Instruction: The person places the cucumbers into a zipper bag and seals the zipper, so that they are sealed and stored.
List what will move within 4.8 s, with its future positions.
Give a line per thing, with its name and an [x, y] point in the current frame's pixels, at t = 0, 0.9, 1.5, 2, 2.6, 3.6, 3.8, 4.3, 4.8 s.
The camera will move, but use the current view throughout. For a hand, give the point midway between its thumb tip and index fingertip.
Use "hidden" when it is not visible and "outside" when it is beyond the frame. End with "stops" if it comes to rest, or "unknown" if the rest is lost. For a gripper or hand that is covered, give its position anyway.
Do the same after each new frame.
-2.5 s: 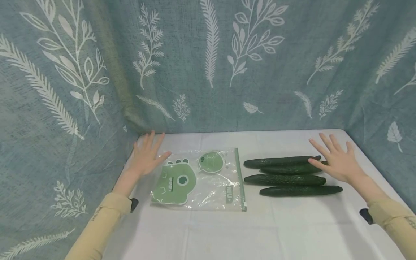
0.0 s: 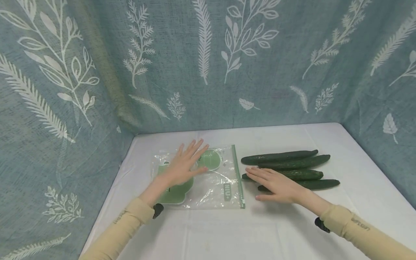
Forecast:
left hand: [200, 156] [219, 177] [221, 186] [220, 187] [218, 187] [212, 185] [213, 185] [212, 185] [210, 182]
right hand: [242, 184] [238, 196] [233, 197] [228, 198] stops

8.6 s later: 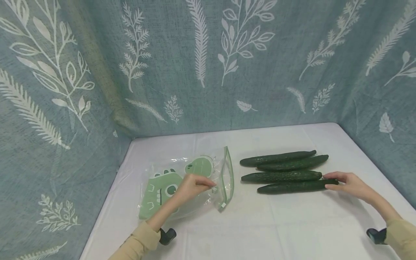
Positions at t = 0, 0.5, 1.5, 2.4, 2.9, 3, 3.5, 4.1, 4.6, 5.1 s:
dark green cucumber: [298, 187] [299, 187] [301, 188] [300, 184] [296, 182] [295, 182] [287, 178] [272, 178] [256, 180] [243, 182]
right hand: [311, 180] [310, 183] [313, 185] [315, 178] [311, 178] [310, 177] [301, 173] [285, 170] [270, 171] [258, 173]

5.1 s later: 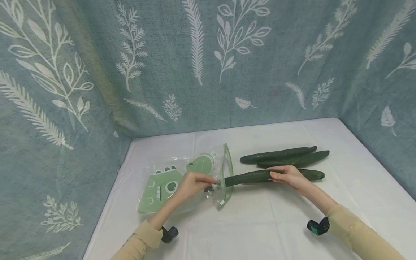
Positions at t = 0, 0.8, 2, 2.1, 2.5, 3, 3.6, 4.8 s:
dark green cucumber: [242, 179] [229, 181] [203, 186] [202, 186] [197, 187] [192, 190] [191, 191] [192, 195]
right hand: [258, 170] [244, 174] [217, 177] [216, 177] [210, 180] [206, 186] stops

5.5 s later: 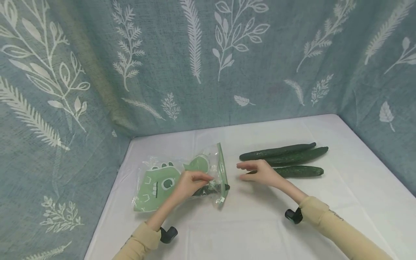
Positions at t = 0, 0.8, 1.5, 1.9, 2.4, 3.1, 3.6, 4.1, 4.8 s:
right hand: [230, 170] [262, 166] [283, 161] [291, 164] [292, 169] stops

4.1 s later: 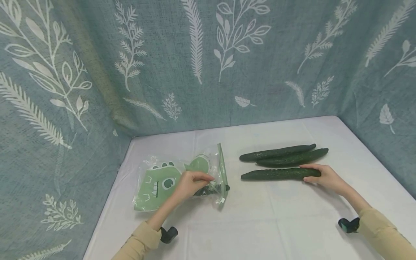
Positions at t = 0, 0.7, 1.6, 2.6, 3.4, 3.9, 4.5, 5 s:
dark green cucumber: [281, 174] [281, 175] [276, 167] [261, 168] [236, 172] [223, 174] [207, 176] [198, 178]
right hand: [290, 171] [290, 171] [288, 163] [270, 163] [248, 166] [234, 168] [219, 170] [212, 173]

